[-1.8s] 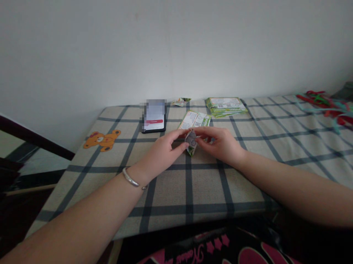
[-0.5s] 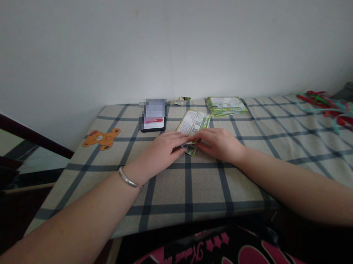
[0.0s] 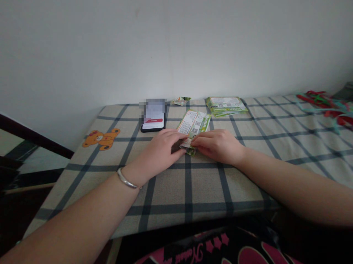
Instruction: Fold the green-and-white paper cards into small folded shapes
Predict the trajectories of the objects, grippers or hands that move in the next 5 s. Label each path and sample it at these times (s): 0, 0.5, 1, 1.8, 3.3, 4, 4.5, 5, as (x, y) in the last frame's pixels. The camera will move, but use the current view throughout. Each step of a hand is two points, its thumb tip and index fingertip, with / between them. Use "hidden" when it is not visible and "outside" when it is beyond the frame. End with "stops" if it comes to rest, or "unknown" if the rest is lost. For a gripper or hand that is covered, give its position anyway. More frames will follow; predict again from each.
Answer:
left hand: (185, 150)/(188, 138) (182, 146)/(185, 138) (178, 144)/(179, 145) (176, 147)/(177, 148) (173, 147)/(173, 151) (172, 151)/(178, 149) (176, 151)/(183, 145) (181, 153)/(188, 143)
right hand: (197, 147)/(193, 146) (198, 144)/(192, 142) (196, 147)/(194, 148) (196, 145)/(194, 146) (193, 154)/(186, 154) (195, 153)/(189, 153) (194, 152)/(191, 152) (196, 153)/(192, 154)

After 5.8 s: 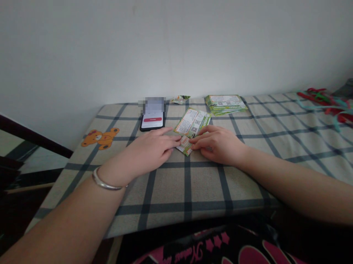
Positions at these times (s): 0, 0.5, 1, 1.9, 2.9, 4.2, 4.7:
small folded green-and-white paper: (185, 145) (186, 145) (188, 145) (186, 143) (190, 140) stops
left hand: (173, 148)/(185, 143) (173, 149)/(180, 146) (182, 152)/(184, 146) (183, 152)/(184, 146) (183, 141)/(184, 141) (178, 139)/(179, 137) (183, 141)/(181, 140)
right hand: (201, 148)/(191, 150) (199, 149)/(192, 150) (201, 147)/(196, 150) (192, 146)/(193, 146) (194, 141)/(195, 142) (199, 139)/(200, 142) (197, 140)/(200, 141)

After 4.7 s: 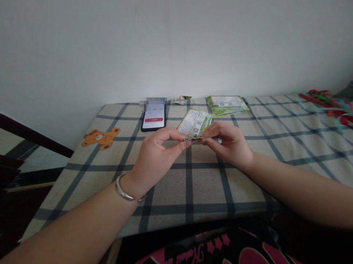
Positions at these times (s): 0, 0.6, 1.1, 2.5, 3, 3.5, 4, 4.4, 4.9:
small folded green-and-white paper: (195, 139) (194, 137) (192, 141) (196, 140) (194, 140) (192, 140) (191, 137) (190, 141) (188, 147)
left hand: (188, 142)/(185, 142) (187, 141)/(186, 141) (189, 144)/(188, 146) (190, 143)/(189, 146) (189, 142)/(187, 145) (184, 139)/(185, 141) (181, 138)/(183, 138) (180, 143)/(181, 144) (181, 148)/(180, 148)
right hand: (202, 141)/(206, 143) (202, 142)/(201, 141) (199, 148)/(193, 147) (196, 141)/(197, 142) (196, 142)/(201, 142) (197, 139)/(202, 141) (199, 139)/(199, 140) (201, 141)/(200, 141) (199, 151)/(195, 151)

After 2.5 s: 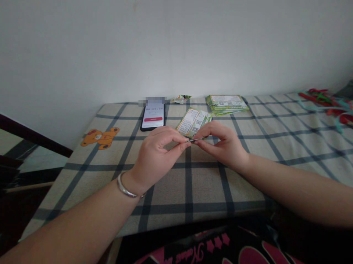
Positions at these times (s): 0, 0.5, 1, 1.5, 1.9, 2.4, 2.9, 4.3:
small folded green-and-white paper: (195, 140) (193, 140) (191, 139) (190, 137) (189, 140) (187, 147) stops
left hand: (189, 143)/(188, 146) (188, 142)/(186, 145) (183, 139)/(184, 141) (180, 138)/(182, 138) (179, 142)/(180, 144) (180, 148)/(179, 148) (181, 154)/(179, 151) (177, 148)/(175, 151)
right hand: (195, 141)/(196, 142) (195, 142)/(200, 142) (196, 139)/(201, 141) (198, 139)/(199, 140) (200, 141)/(199, 141) (198, 151)/(194, 151) (197, 151)/(197, 149) (197, 146)/(199, 147)

